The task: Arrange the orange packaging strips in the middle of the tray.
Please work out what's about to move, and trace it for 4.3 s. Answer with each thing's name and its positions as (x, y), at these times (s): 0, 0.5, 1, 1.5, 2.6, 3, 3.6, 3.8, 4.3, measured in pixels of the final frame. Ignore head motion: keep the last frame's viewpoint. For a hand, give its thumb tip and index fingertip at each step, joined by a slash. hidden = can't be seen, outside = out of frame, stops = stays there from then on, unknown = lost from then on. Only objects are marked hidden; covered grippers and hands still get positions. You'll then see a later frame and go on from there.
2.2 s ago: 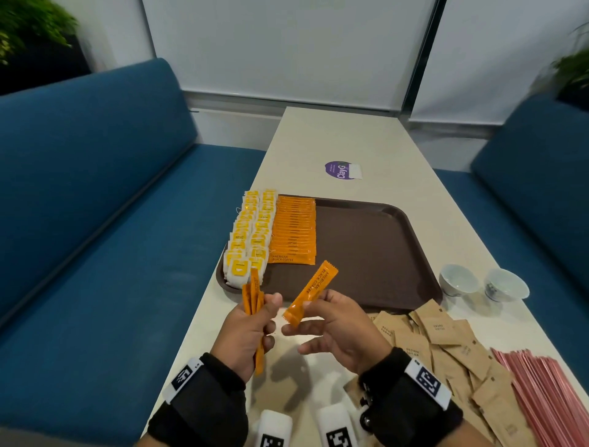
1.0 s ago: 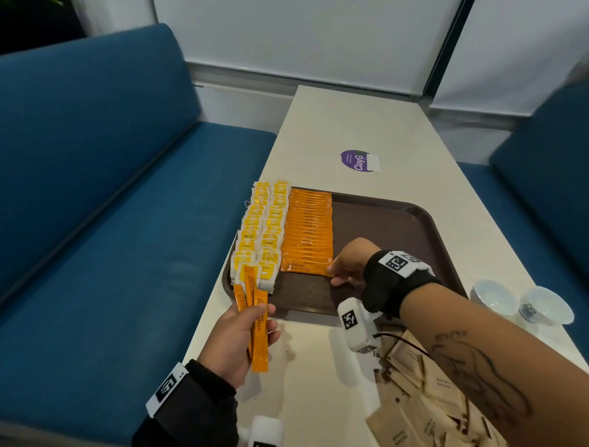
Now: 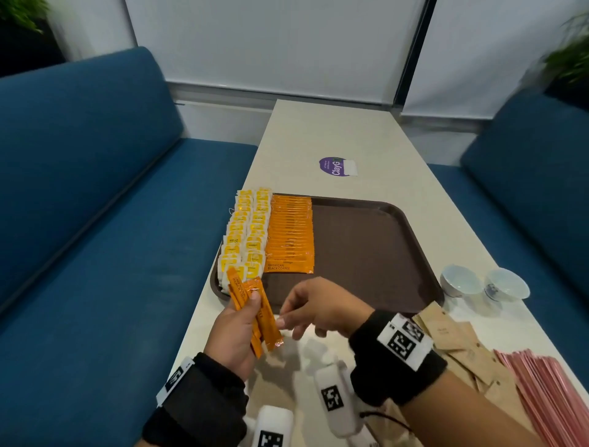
orange stick sachet: (265, 315) (264, 293) (293, 271) (286, 273) (291, 280) hidden hidden hidden hidden
orange stick sachet: hidden hidden hidden (246, 297) (270, 298) (294, 279) (287, 276) stops
bunch of orange stick sachets: (245, 310) (236, 304) (241, 310) (240, 317) (256, 338) (243, 340) (241, 332) (243, 327) (258, 314)
left hand: (257, 288)/(268, 282) (245, 281)/(254, 274) (251, 297)/(253, 292) (250, 297)/(257, 292) (273, 306)/(277, 307) (255, 308)/(259, 314) (250, 302)/(255, 303) (244, 298)/(256, 303) (262, 300)/(261, 299)
right hand: (274, 324)/(282, 318) (285, 313)/(284, 310) (313, 268)/(312, 266) (303, 266)/(309, 265) (286, 321)/(285, 318) (310, 279)/(312, 278) (298, 273)/(308, 267) (304, 271)/(310, 261) (306, 264)/(316, 261)

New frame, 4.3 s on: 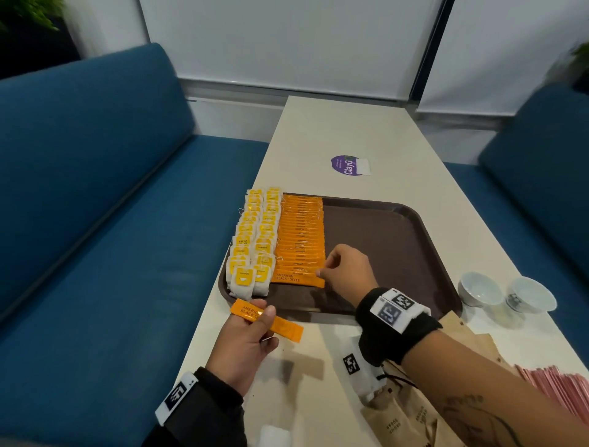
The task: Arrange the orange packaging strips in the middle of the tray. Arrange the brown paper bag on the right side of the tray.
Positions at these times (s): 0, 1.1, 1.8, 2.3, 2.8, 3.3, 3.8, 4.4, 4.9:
bunch of orange stick sachets: (267, 320) (297, 285) stops
bunch of brown sugar packets: (414, 406) (414, 406) (414, 406) (414, 406) (423, 407) (400, 397) (393, 390) (396, 393) (405, 396)
left hand: (271, 306)/(269, 304) (256, 314)/(255, 303) (262, 317)/(262, 307) (341, 340)/(335, 316) outside/(414, 356) outside/(396, 338) (394, 428)/(375, 341) (428, 422)/(384, 329) (415, 410)/(379, 328)
right hand: (316, 268)/(327, 265) (320, 281)/(320, 278) (323, 270)/(327, 268) (407, 360)/(407, 310) outside/(464, 362) outside/(433, 375) (447, 424)/(444, 348) (430, 413)/(429, 354) (471, 419)/(465, 361)

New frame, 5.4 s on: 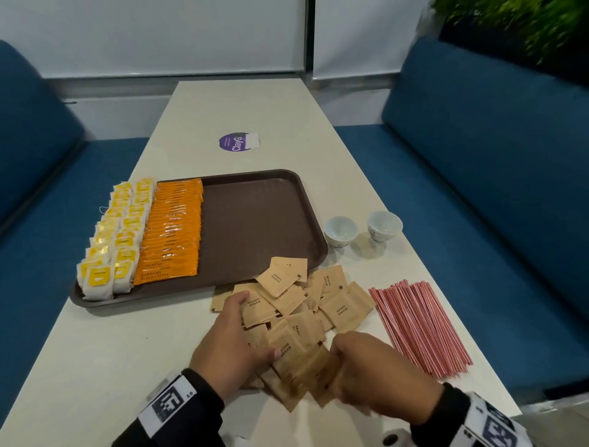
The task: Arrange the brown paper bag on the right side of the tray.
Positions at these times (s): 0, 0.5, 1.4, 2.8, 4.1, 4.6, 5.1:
bunch of brown sugar packets: (291, 352) (275, 341) (255, 300) (225, 306) (195, 291) (185, 272) (187, 273)
brown sugar packet: hidden hidden hidden (241, 248) (250, 193) (221, 178) (219, 183)
left hand: (280, 353)/(250, 290) (275, 350)/(255, 293) (245, 279)/(235, 256) (223, 300)/(213, 265) (200, 280)/(185, 255) (186, 269)/(167, 249) (185, 280)/(170, 257)
right hand: (340, 379)/(332, 365) (282, 351)/(294, 326) (251, 274)/(256, 260) (237, 237)/(235, 230) (261, 189)/(255, 187) (222, 172)/(224, 167) (221, 180)/(227, 176)

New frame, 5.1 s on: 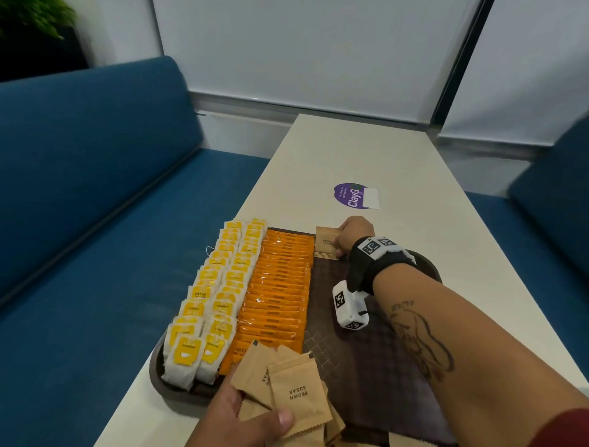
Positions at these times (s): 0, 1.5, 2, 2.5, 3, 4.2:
bunch of brown sugar packets: (287, 392) outside (282, 428) (276, 400) (277, 407) outside
brown sugar packet: hidden (377, 337) (345, 257) (327, 248) stops
brown sugar packet: hidden outside (295, 440) (294, 419) (296, 425) outside
left hand: (295, 429)/(275, 364) outside/(299, 391) outside/(275, 377) outside/(283, 380) outside/(284, 386) outside/(297, 409)
right hand: (333, 241)/(340, 237) (377, 350)/(378, 338) (360, 255)/(353, 247) (331, 239)/(334, 237) (337, 235)/(338, 234) outside/(375, 430)

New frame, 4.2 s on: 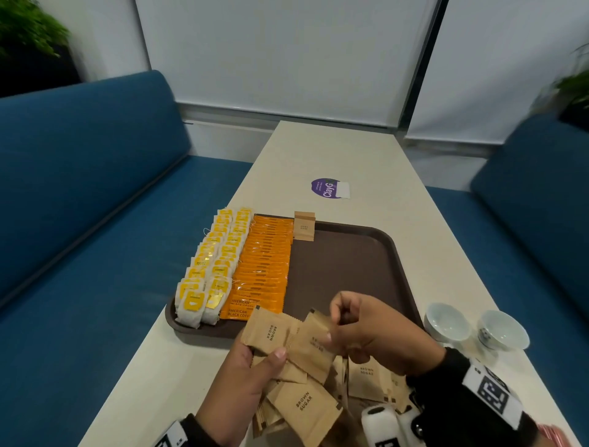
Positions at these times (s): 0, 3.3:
bunch of brown sugar packets: (290, 375) (275, 347)
brown sugar packet: (313, 345) (303, 232)
left hand: (284, 350)/(279, 325) (275, 359)/(268, 329)
right hand: (321, 340)/(330, 323) (312, 244)/(310, 234)

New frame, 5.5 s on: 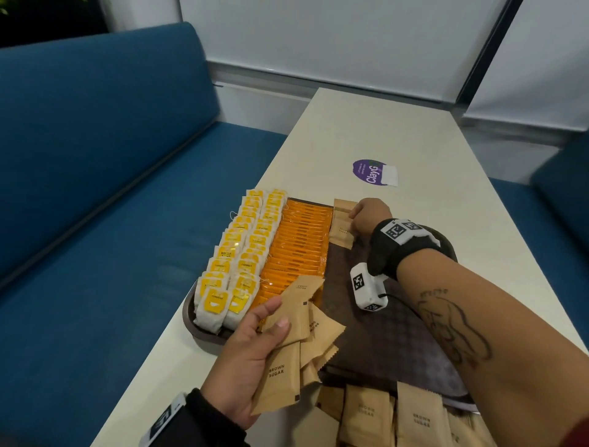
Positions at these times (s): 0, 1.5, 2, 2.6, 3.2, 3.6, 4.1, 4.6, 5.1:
bunch of brown sugar packets: (294, 343) (322, 373) (336, 388) (266, 358) (280, 363) (288, 358) (291, 358) (312, 373) (346, 404)
brown sugar packet: hidden hidden hidden (338, 347) (366, 275) (346, 236) (343, 238) (350, 241) (350, 241)
left hand: (292, 327)/(294, 295) (328, 359)/(327, 313) (343, 392)/(343, 333) (267, 366)/(274, 296) (286, 346)/(291, 308) (285, 379)/(292, 314) (289, 385)/(293, 315) (312, 359)/(311, 313) (378, 401)/(336, 321)
right hand: (353, 227)/(352, 221) (331, 309)/(315, 298) (347, 348)/(314, 324) (341, 338)/(320, 322) (361, 269)/(365, 263) (355, 233)/(353, 239) (340, 234)/(355, 241) (356, 236)/(363, 228) (347, 369)/(355, 342)

